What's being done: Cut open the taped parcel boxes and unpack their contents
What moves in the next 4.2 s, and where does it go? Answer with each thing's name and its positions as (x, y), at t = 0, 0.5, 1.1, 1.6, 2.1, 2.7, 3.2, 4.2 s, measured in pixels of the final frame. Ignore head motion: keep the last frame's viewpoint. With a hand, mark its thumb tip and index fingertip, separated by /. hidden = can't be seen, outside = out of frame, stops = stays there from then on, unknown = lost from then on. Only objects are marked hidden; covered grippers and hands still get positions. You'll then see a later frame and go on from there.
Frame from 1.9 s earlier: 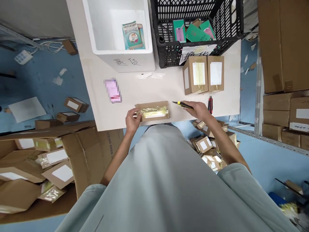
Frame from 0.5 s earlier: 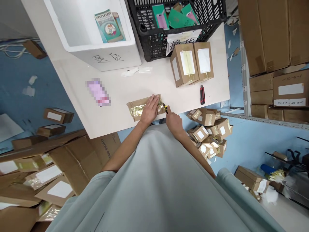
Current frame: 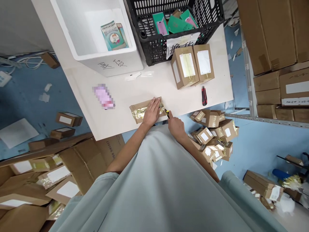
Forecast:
small taped cardboard parcel box: (146, 110) (147, 111) (151, 110) (158, 107) (154, 106) (156, 107) stops
yellow and black utility knife: (168, 113) (179, 112) (177, 108) (180, 108) (171, 106) (177, 106) (171, 105) (175, 114)
left hand: (160, 108)/(161, 100) (166, 118)/(161, 99) (146, 121)/(142, 102) (150, 120)/(145, 100) (155, 119)/(140, 100) (166, 110)/(169, 101) (165, 109)/(168, 101) (167, 109)/(169, 103)
right hand: (169, 119)/(170, 110) (179, 116)/(180, 109) (174, 107)/(175, 110) (179, 103)/(177, 106) (171, 108)/(171, 105) (175, 109)/(175, 104) (172, 110)/(173, 103) (178, 119)/(178, 113)

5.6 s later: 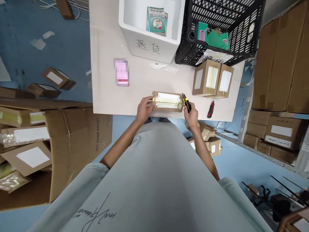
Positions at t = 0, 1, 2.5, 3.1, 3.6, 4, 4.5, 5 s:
yellow and black utility knife: (187, 104) (149, 101) (220, 101) (227, 100) (224, 105) (223, 103) (215, 107) (214, 109)
left hand: (155, 103)/(154, 98) (154, 104)/(156, 96) (176, 104)/(178, 97) (180, 106)/(180, 99) (179, 105)/(180, 98) (178, 105)/(180, 99) (178, 106)/(180, 100) (164, 110)/(165, 103)
right hand: (185, 106)/(185, 103) (162, 105)/(164, 102) (192, 109)/(191, 107) (185, 107)/(185, 101) (185, 113)/(183, 105) (184, 112)/(184, 105) (188, 112)/(188, 109) (184, 103)/(182, 97)

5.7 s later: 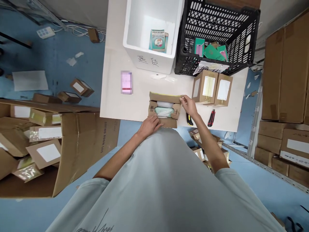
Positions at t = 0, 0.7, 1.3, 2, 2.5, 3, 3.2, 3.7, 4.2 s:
left hand: (162, 123)/(158, 124) (157, 119)/(159, 111) (150, 111)/(160, 105) (146, 106)/(149, 105) (159, 112)/(161, 114) (163, 113)/(164, 109) (165, 113)/(166, 109) (160, 103)/(162, 101) (160, 112)/(163, 108)
right hand: (179, 100)/(178, 97) (171, 112)/(169, 111) (181, 114)/(175, 109) (174, 121)/(176, 109) (174, 121)/(177, 108) (175, 121)/(177, 108) (174, 121)/(176, 109) (174, 120)/(176, 109) (174, 121)/(175, 113)

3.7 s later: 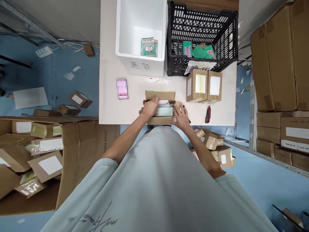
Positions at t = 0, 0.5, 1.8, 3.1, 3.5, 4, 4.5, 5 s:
small taped cardboard parcel box: (160, 108) (160, 108) (150, 117) stops
green and pink product box: (164, 111) (164, 111) (163, 106) (154, 90) (156, 84) (150, 86) (149, 85) (162, 88)
left hand: (155, 104)/(157, 102) (157, 113)/(160, 109) (157, 114)/(157, 102) (153, 101)/(148, 91) (160, 99)/(151, 91) (148, 96)/(156, 94) (156, 94)/(151, 86) (155, 92)/(153, 87)
right hand: (171, 120)/(172, 108) (171, 120)/(171, 113) (170, 110)/(176, 104) (160, 98)/(168, 89) (158, 103)/(165, 95) (165, 104)/(165, 100) (164, 103)/(171, 98) (167, 105)/(173, 102)

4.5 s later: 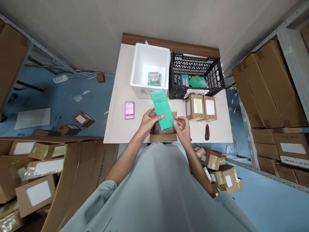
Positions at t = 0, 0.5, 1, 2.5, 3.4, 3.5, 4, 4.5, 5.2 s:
green and pink product box: (162, 110) (170, 111) (170, 113) (177, 119) (184, 93) (184, 92) (184, 82) (178, 77) (178, 77)
left hand: (165, 116)/(159, 109) (164, 114)/(161, 110) (166, 116)/(165, 111) (174, 126)/(177, 123) (192, 104)/(184, 99) (192, 103)/(184, 98) (190, 91)/(183, 88) (179, 78)/(175, 75) (146, 122)/(147, 123)
right hand: (172, 123)/(176, 118) (174, 124)/(178, 122) (177, 126)/(177, 124) (197, 104)/(192, 100) (198, 104)/(196, 101) (198, 103)/(196, 99) (197, 92)/(193, 88) (193, 80)/(189, 80) (181, 121)/(181, 120)

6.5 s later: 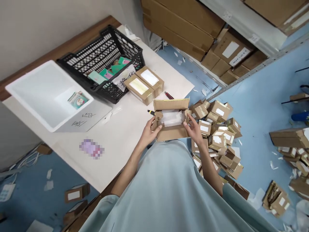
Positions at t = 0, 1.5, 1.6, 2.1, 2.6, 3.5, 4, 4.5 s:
cardboard parcel with yellow-taped label: (139, 88) (139, 88) (139, 88) (141, 87) (130, 101) (138, 128) (134, 128) (135, 128)
left hand: (161, 125)/(157, 116) (153, 113)/(152, 111) (145, 116)/(145, 114) (129, 125)/(130, 122) (125, 129)/(119, 127) (139, 140)/(133, 138) (128, 138)/(130, 139) (132, 146)/(131, 142)
right hand: (184, 123)/(186, 113) (162, 97)/(163, 91) (151, 98)/(153, 91) (143, 99)/(149, 87) (141, 109)/(136, 94) (151, 125)/(146, 118) (146, 120)/(145, 120) (151, 126)/(148, 123)

